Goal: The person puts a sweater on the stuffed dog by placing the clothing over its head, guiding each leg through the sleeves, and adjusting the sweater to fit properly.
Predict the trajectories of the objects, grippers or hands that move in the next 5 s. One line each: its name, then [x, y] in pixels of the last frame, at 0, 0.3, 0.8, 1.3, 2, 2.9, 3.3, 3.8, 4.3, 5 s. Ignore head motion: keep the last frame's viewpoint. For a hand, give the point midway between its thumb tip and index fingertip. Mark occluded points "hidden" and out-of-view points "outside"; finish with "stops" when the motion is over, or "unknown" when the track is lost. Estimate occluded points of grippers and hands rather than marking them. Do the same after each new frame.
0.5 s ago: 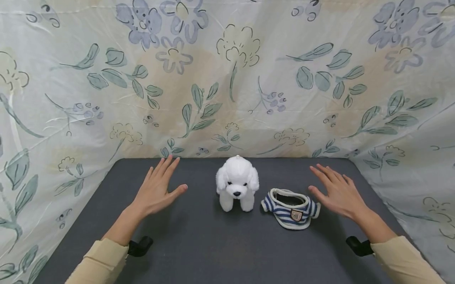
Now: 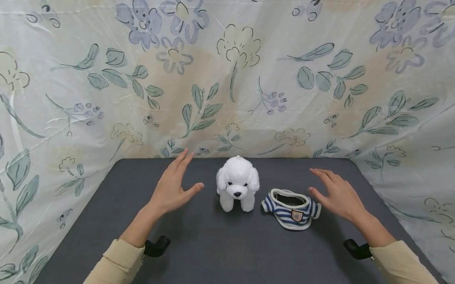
blue and white striped sweater: [291, 211] [291, 211] [291, 211] [291, 211] [291, 211] [291, 212] [291, 212] [293, 212] [299, 212] [301, 198]
left hand: [199, 169] [213, 169] [241, 177] [270, 187] [288, 203] [275, 201] [275, 201] [275, 205] [281, 209] [283, 194]
right hand: [313, 181] [312, 182] [310, 189] [310, 193] [310, 198] [307, 203] [307, 207] [310, 206] [315, 202] [319, 186]

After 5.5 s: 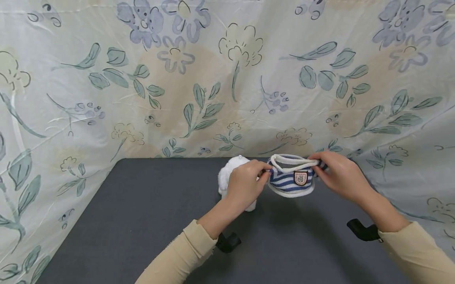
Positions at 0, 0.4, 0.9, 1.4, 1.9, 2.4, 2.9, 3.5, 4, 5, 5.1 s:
blue and white striped sweater: [292, 177] [281, 164] [259, 157] [244, 158] [239, 162] [239, 165] [239, 165] [238, 165] [238, 164] [239, 175] [239, 175]
left hand: [272, 171] [260, 158] [239, 148] [223, 148] [216, 154] [217, 158] [219, 155] [233, 178] [231, 178] [229, 189] [229, 190]
right hand: [314, 166] [304, 153] [285, 145] [268, 148] [260, 153] [260, 157] [259, 154] [260, 175] [258, 179] [258, 190] [258, 191]

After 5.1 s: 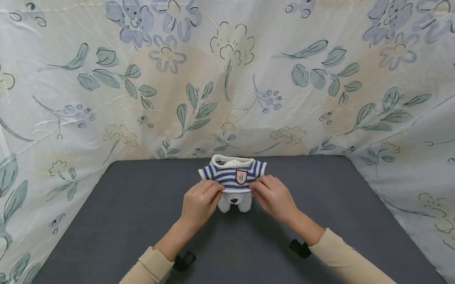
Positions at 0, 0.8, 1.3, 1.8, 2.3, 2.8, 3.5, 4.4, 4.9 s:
white stuffed dog: [235, 198] [235, 198] [235, 198] [235, 198] [235, 198] [235, 198] [236, 175] stops
blue and white striped sweater: [233, 175] [233, 187] [233, 195] [234, 199] [234, 191] [235, 192] [236, 192] stops
left hand: [223, 190] [224, 200] [224, 204] [223, 205] [224, 200] [228, 181] [232, 173] stops
right hand: [252, 190] [250, 199] [250, 202] [251, 203] [251, 195] [248, 175] [244, 172] [245, 176] [246, 176]

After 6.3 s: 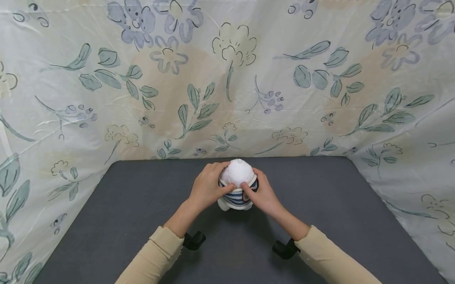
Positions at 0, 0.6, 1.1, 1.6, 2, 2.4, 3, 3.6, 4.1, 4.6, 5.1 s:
blue and white striped sweater: [236, 196] [236, 198] [235, 200] [234, 202] [237, 201] [234, 200] [233, 201] [231, 200] [230, 198] [230, 197] [252, 189]
right hand: [248, 176] [248, 178] [249, 181] [248, 183] [247, 186] [245, 185] [248, 181] stops

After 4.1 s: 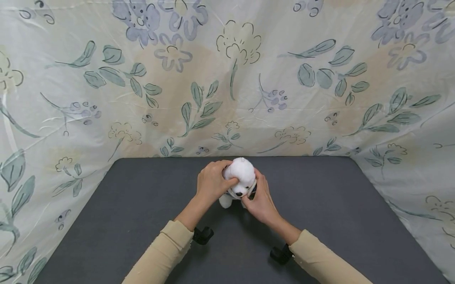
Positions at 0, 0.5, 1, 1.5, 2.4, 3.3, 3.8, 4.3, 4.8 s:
blue and white striped sweater: [233, 196] [232, 196] [255, 188] [257, 186] [246, 198] [239, 200] stops
right hand: [250, 183] [250, 182] [251, 180] [253, 178] [258, 178] [258, 181] [259, 181] [259, 169] [248, 171]

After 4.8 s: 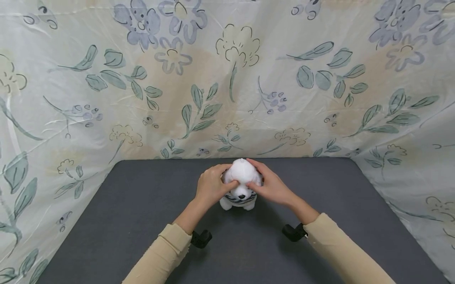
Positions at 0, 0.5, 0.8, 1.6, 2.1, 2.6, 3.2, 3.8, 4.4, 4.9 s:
left hand: [237, 174] [237, 175] [233, 180] [224, 182] [224, 182] [222, 181] [226, 183] [229, 185] stops
right hand: [248, 172] [247, 173] [246, 173] [247, 173] [246, 173] [253, 173] [251, 184] stops

